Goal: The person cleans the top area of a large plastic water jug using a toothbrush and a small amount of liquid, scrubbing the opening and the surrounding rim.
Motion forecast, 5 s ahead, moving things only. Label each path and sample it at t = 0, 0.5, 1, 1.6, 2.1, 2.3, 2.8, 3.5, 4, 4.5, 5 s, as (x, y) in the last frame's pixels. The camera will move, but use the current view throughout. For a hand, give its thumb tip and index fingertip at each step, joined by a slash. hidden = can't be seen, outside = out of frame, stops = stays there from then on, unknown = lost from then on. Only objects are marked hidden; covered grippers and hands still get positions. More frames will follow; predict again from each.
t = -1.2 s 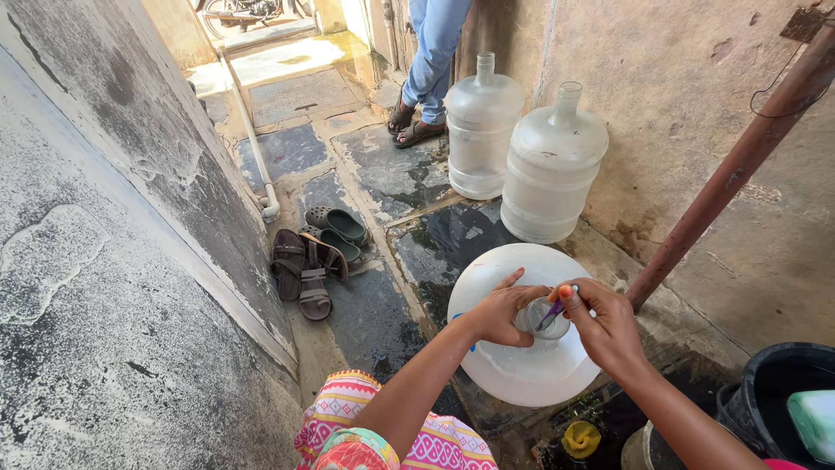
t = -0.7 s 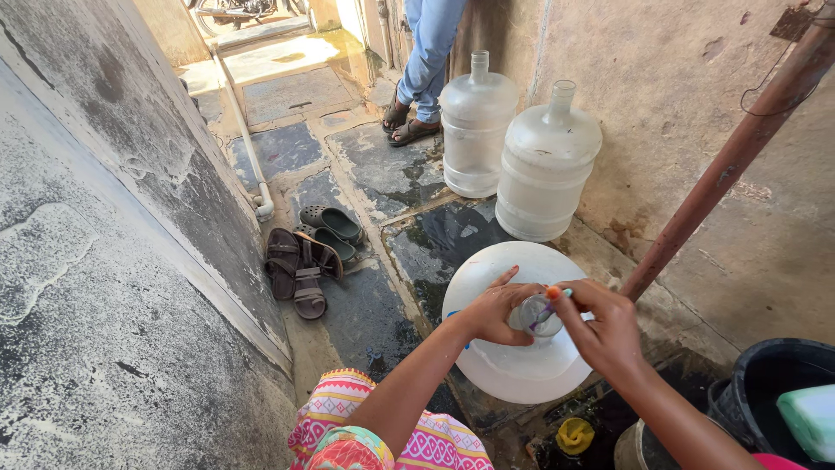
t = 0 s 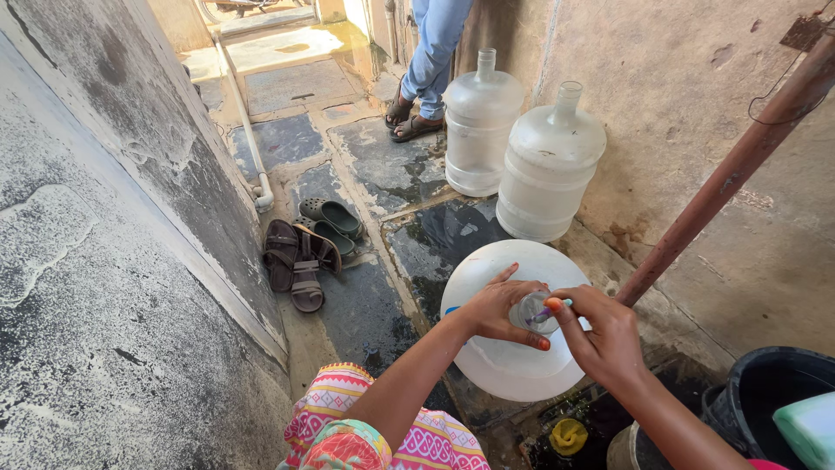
purple toothbrush: (547, 312) (550, 306) (551, 307) (549, 297) (546, 302) (549, 302) (555, 299) (589, 289) (563, 294) (554, 303) (559, 307)
left hand: (544, 353)/(550, 293) (546, 351)/(552, 296) (554, 351)/(545, 277) (558, 322)/(540, 271) (551, 328)/(550, 278) (545, 333)/(553, 286) (543, 336)/(553, 286) (525, 333)/(553, 281) (524, 328)/(553, 286) (524, 331)/(549, 281) (528, 329)/(550, 279)
right hand: (554, 301)/(551, 295) (558, 287)/(551, 290) (565, 294)/(560, 289) (556, 293)/(550, 287) (551, 300)/(544, 293) (556, 296)/(548, 294) (562, 288)/(556, 286) (616, 264)/(606, 272) (569, 273)/(572, 280) (559, 282)/(559, 289) (563, 290)/(565, 290)

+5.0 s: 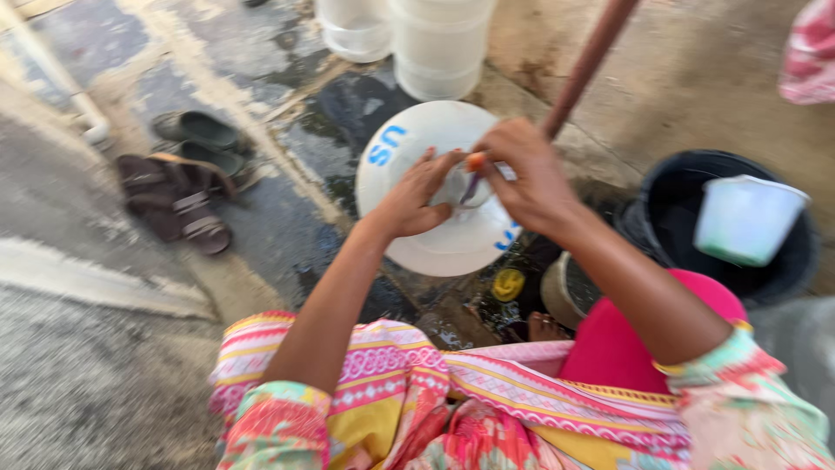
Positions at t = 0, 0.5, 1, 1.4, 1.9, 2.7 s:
purple toothbrush: (474, 183) (485, 176) (518, 172) (463, 186) (455, 192) (460, 193)
left hand: (448, 211)/(461, 149) (453, 211)/(468, 154) (459, 208)/(464, 149) (475, 202)/(466, 154) (467, 224)/(460, 181) (466, 221)/(462, 161)
right hand: (475, 162)/(478, 160) (488, 154)/(497, 156) (543, 151)/(536, 159) (465, 185)/(466, 177) (454, 179)/(447, 170) (457, 172)/(467, 168)

